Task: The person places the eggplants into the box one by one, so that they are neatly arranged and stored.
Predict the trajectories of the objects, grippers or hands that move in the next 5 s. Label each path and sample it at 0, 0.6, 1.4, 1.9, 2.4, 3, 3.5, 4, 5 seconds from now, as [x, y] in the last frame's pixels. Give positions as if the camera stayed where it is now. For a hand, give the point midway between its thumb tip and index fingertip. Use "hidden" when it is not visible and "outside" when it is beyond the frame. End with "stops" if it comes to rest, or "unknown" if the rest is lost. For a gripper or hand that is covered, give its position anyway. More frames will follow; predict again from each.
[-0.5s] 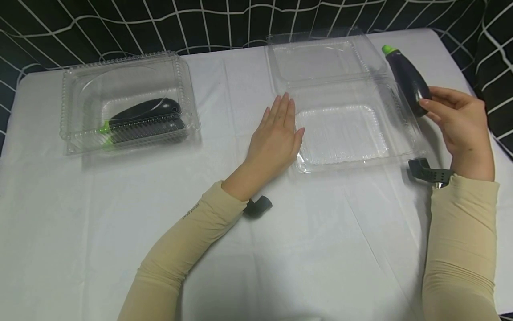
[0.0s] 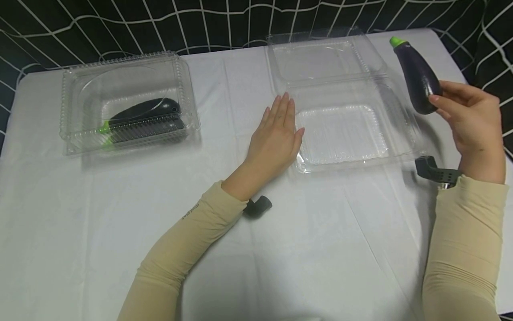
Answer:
dark purple eggplant with green stem: [418, 75] [421, 69] [433, 65] [413, 67] [389, 78] [359, 105] [346, 124] [340, 129] [337, 128]
right hand: [426, 94] [432, 92] [445, 89] [432, 91] [411, 99] [386, 117] [374, 129] [366, 135] [362, 135]

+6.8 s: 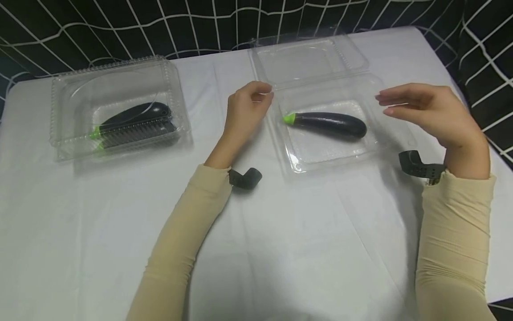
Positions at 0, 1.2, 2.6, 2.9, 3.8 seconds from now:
clear plastic clamshell box: [332, 111] [331, 111] [326, 108] [324, 107] [320, 101]
left hand: [281, 98] [278, 90] [274, 85] [273, 83] [268, 78]
right hand: [382, 109] [374, 74] [372, 64] [373, 60] [375, 36]

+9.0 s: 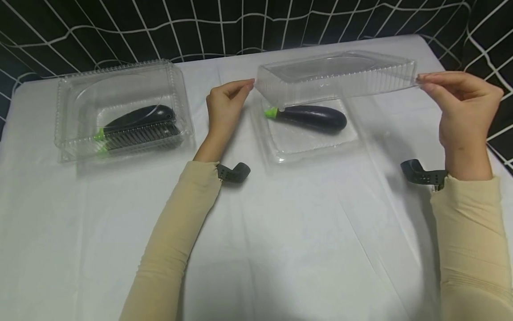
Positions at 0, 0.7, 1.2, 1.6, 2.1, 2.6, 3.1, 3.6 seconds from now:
right hand: [422, 86] [405, 120] [397, 126] [391, 128] [385, 132] [385, 131] [382, 136] [379, 136]

